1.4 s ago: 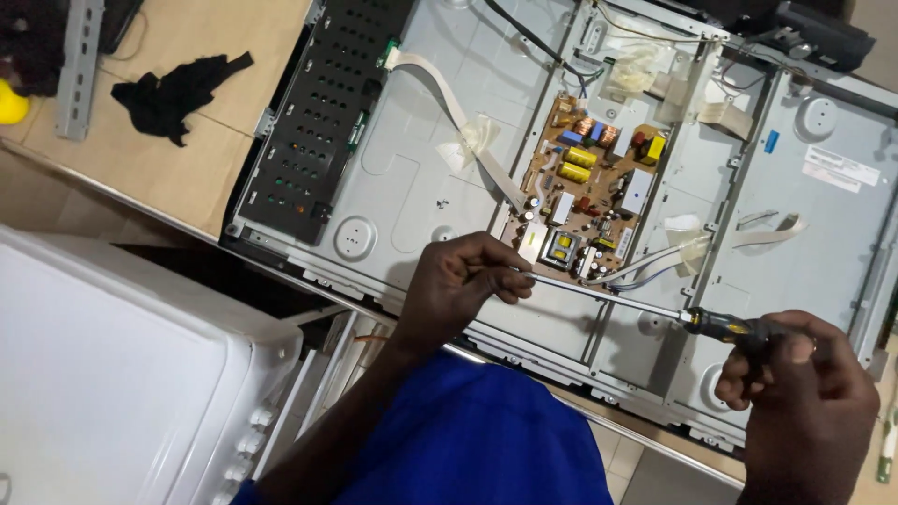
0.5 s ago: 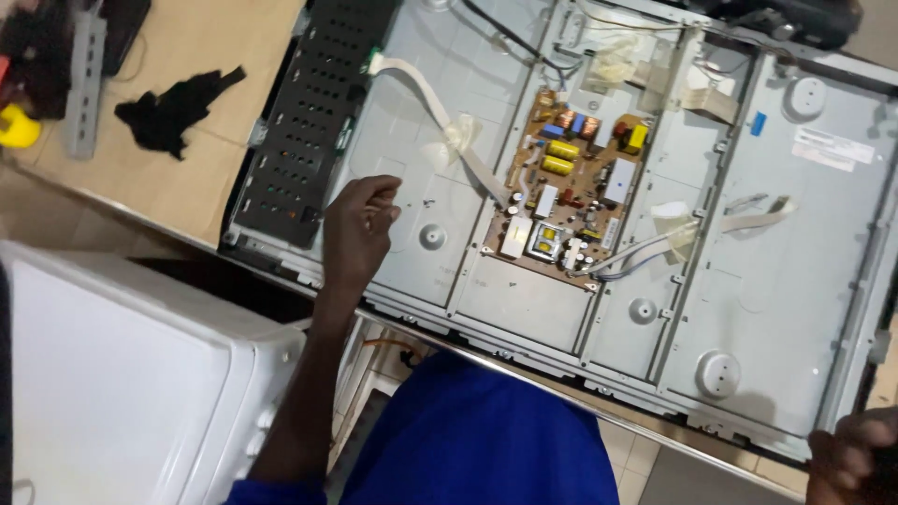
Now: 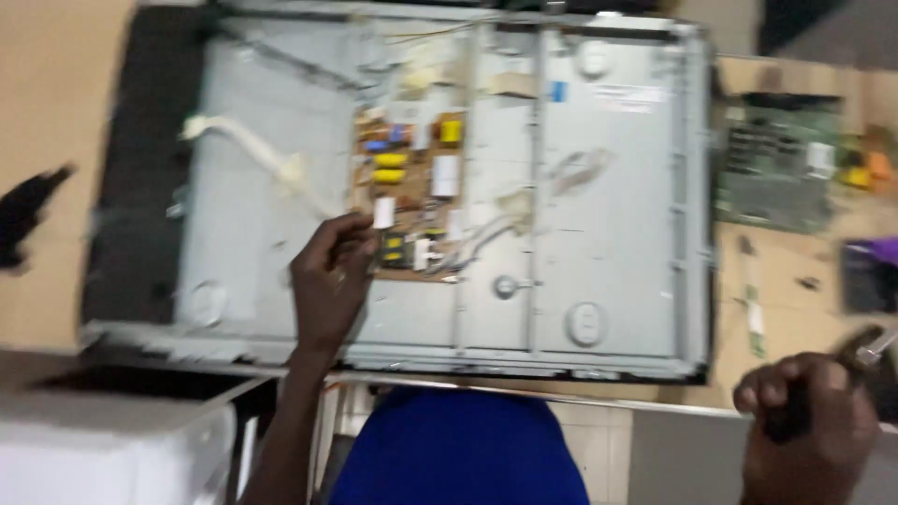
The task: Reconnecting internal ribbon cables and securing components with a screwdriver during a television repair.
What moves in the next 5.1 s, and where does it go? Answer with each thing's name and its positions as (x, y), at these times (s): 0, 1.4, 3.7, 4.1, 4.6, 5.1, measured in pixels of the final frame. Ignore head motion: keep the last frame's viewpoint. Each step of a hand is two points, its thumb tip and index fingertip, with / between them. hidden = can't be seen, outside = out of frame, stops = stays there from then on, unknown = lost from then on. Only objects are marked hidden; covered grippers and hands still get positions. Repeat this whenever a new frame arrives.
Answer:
long screwdriver with black and yellow handle: (863, 353) (864, 335) (500, 375) (460, 360) (486, 325) (354, 273)
small dark screw: hidden hidden (398, 257) (344, 240) (407, 205) (262, 255)
left hand: (374, 242)/(368, 221) (668, 259)/(676, 233) (351, 246)/(361, 241) (274, 219)/(296, 211) (268, 211)/(271, 204) (295, 273)/(289, 280)
right hand: (828, 364)/(795, 378) (871, 356)/(858, 346) (494, 423)/(502, 372) (466, 396)/(468, 356) (505, 377)/(513, 323) (377, 278)/(400, 247)

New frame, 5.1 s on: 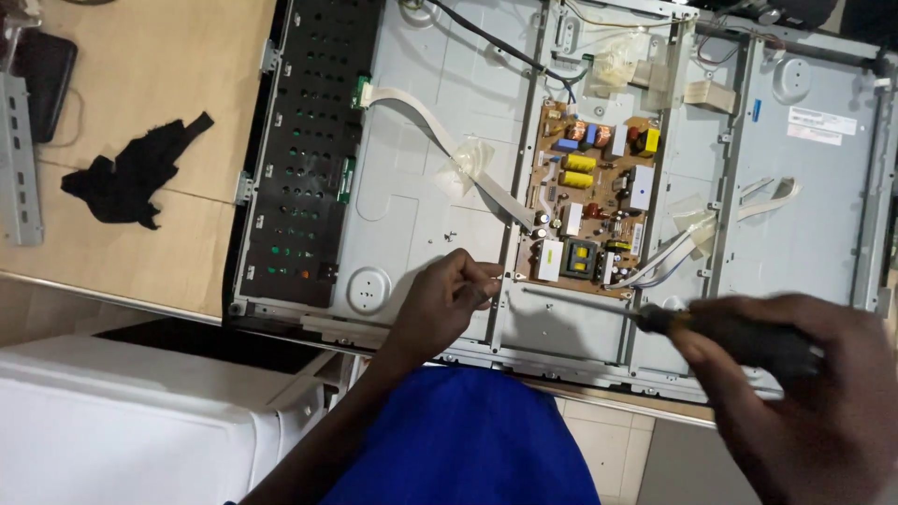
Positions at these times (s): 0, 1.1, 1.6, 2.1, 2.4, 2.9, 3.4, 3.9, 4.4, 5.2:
long screwdriver with black and yellow handle: (648, 318) (599, 294) (577, 275) (564, 287) (565, 273) (565, 279) (554, 275) (552, 281) (576, 272) (582, 289)
left hand: (495, 287)/(483, 292) (495, 287)/(488, 288) (549, 285)/(563, 273) (543, 289)/(562, 281) (533, 278)/(526, 269) (506, 279)/(546, 280) (522, 280)/(529, 276) (528, 286)/(545, 281) (515, 286)/(552, 285) (509, 290)/(541, 282)
right hand: (688, 332)/(741, 307) (592, 303)/(636, 280) (567, 300)/(602, 236) (576, 326)/(594, 291) (527, 277)/(623, 269) (550, 283)/(608, 260) (564, 310)/(564, 270) (568, 311)/(591, 278) (529, 277)/(610, 286) (586, 307)/(595, 257)

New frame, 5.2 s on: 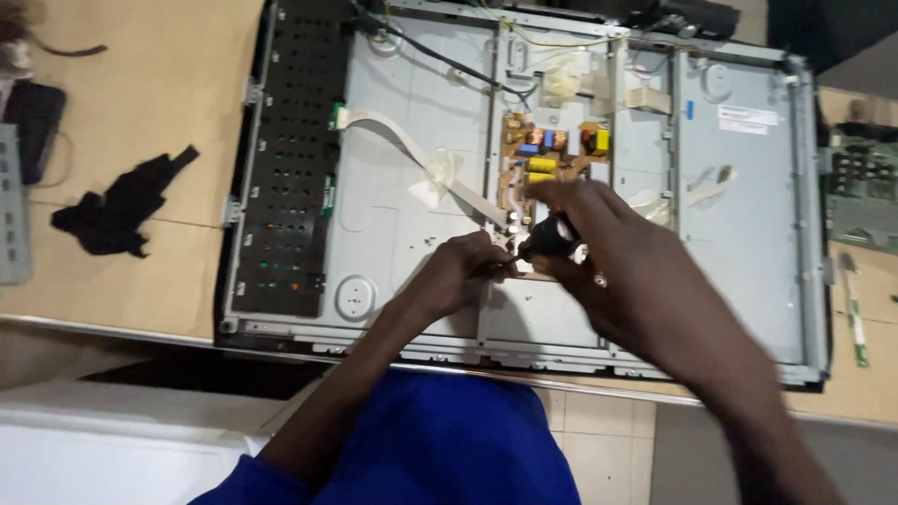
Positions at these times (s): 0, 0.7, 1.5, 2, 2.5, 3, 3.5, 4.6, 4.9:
long screwdriver with black and yellow handle: (533, 245) (541, 255) (723, 389) (736, 348) (709, 350) (738, 359) (736, 361) (721, 289) (713, 281)
small dark screw: hidden (479, 273) hidden hidden (544, 313) (591, 310) (596, 306) (613, 267) (613, 263)
left hand: (482, 280)/(510, 268) (468, 276)/(467, 272) (485, 295)/(502, 269) (474, 305)/(496, 275) (537, 314)/(531, 303) (580, 312)/(585, 307) (584, 301)/(592, 304) (579, 354)/(582, 334) (581, 355)/(580, 331)
right hand: (539, 262)/(541, 216) (526, 238)/(587, 250) (868, 404)/(818, 376) (860, 336)/(789, 361) (843, 362)/(800, 352) (878, 381)/(831, 366) (865, 360)/(771, 393) (799, 285)/(817, 291) (788, 278)/(810, 281)

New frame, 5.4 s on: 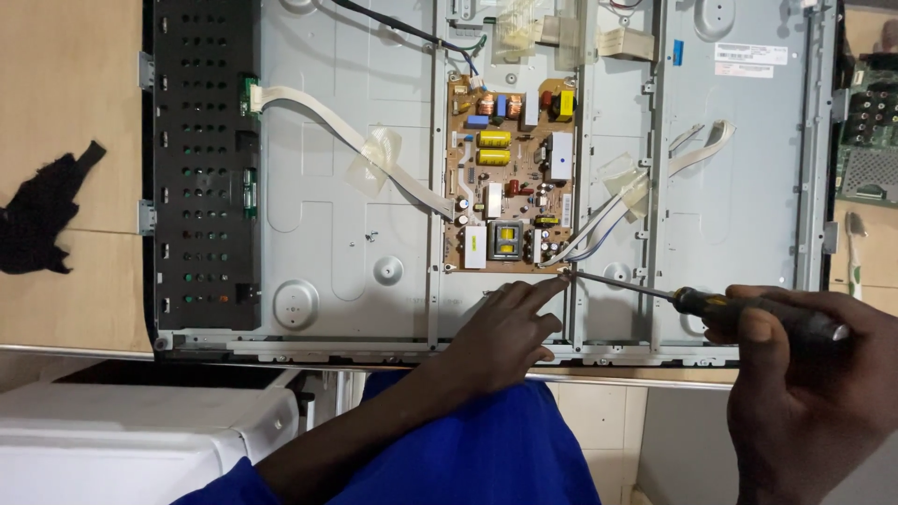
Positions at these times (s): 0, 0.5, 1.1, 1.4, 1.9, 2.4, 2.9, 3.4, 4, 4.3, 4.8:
long screwdriver with black and yellow handle: (678, 299) (665, 295) (649, 291) (665, 295) (653, 290) (632, 285) (630, 289) (620, 290) (633, 285) (629, 278) (624, 286)
left hand: (548, 355)/(545, 334) (544, 357)/(544, 331) (625, 328)/(637, 263) (660, 304)/(703, 292) (622, 299)/(651, 286) (611, 287)/(617, 298) (605, 279)/(620, 301) (602, 286)/(613, 301) (574, 273)/(611, 294) (558, 274)/(609, 292) (596, 270)/(611, 285)
right hand: (762, 305)/(797, 300) (736, 295)/(779, 292) (655, 257)/(729, 318) (676, 299)/(736, 260) (661, 319)/(690, 263) (665, 320)/(685, 294) (686, 344)/(651, 300) (673, 358)/(639, 299) (647, 336)/(644, 299) (641, 289)/(687, 299) (647, 334)/(641, 289)

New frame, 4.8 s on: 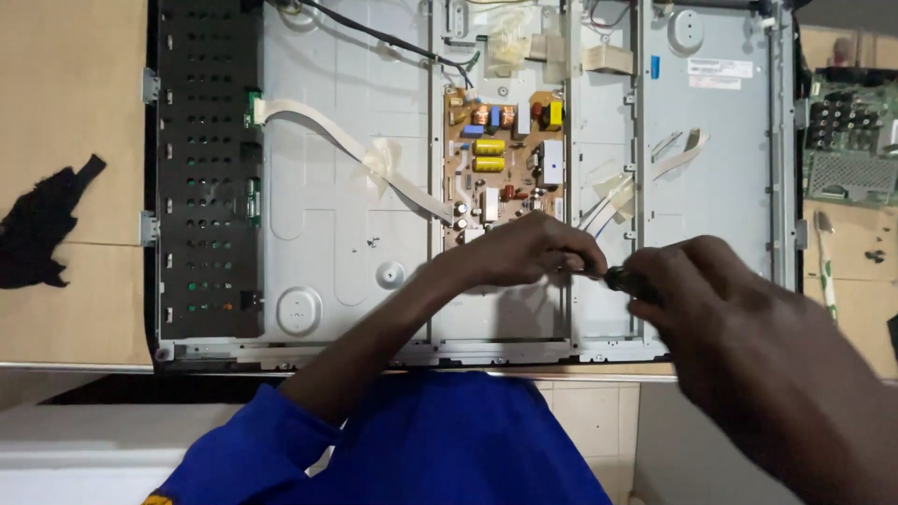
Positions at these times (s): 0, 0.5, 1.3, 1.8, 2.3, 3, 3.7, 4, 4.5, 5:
long screwdriver with black and yellow handle: (615, 278) (622, 276) (634, 259) (633, 266) (647, 273) (495, 281) (489, 272) (485, 270) (452, 271) (466, 263)
left hand: (588, 266)/(603, 279) (638, 299)/(654, 252) (621, 287)/(664, 259) (583, 271)/(638, 291) (605, 265)/(644, 237) (432, 294)/(449, 264) (432, 295)/(450, 268) (434, 295)/(450, 265) (409, 277)/(432, 242) (445, 284)/(455, 269)
right hand: (639, 319)/(631, 278) (618, 255)/(723, 291) (640, 266)/(701, 262) (648, 240)/(715, 278) (653, 272)/(717, 266) (515, 293)/(560, 254) (500, 278)/(546, 247) (497, 278)/(543, 246) (443, 284)/(467, 260) (422, 255)/(500, 235)

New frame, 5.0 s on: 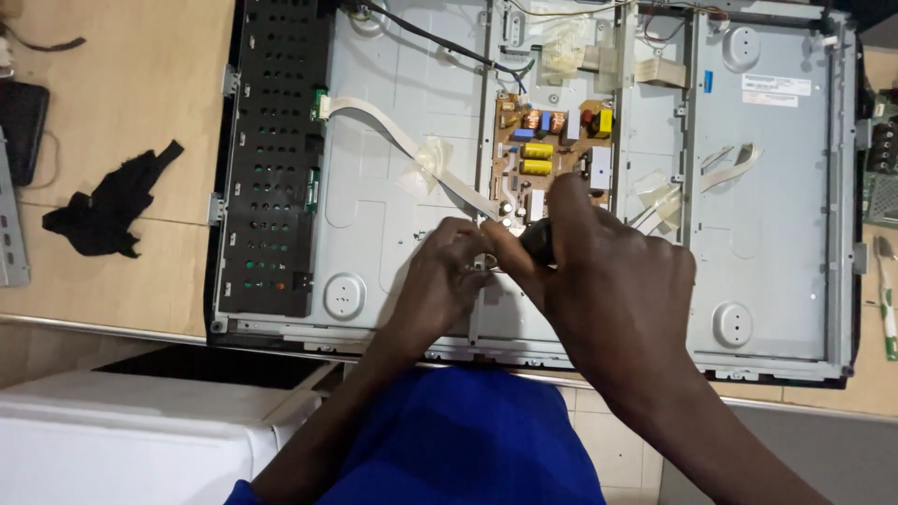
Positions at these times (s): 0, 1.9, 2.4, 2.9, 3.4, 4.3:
long screwdriver with black and yellow handle: (528, 245) (842, 377) outside outside outside outside
left hand: (495, 273)/(506, 259) (494, 290)/(496, 260) (491, 328)/(493, 268) (523, 311)/(501, 285) (539, 309)/(508, 309) (545, 307)/(516, 310)
right hand: (484, 236)/(563, 220) outside/(885, 443) outside outside outside outside

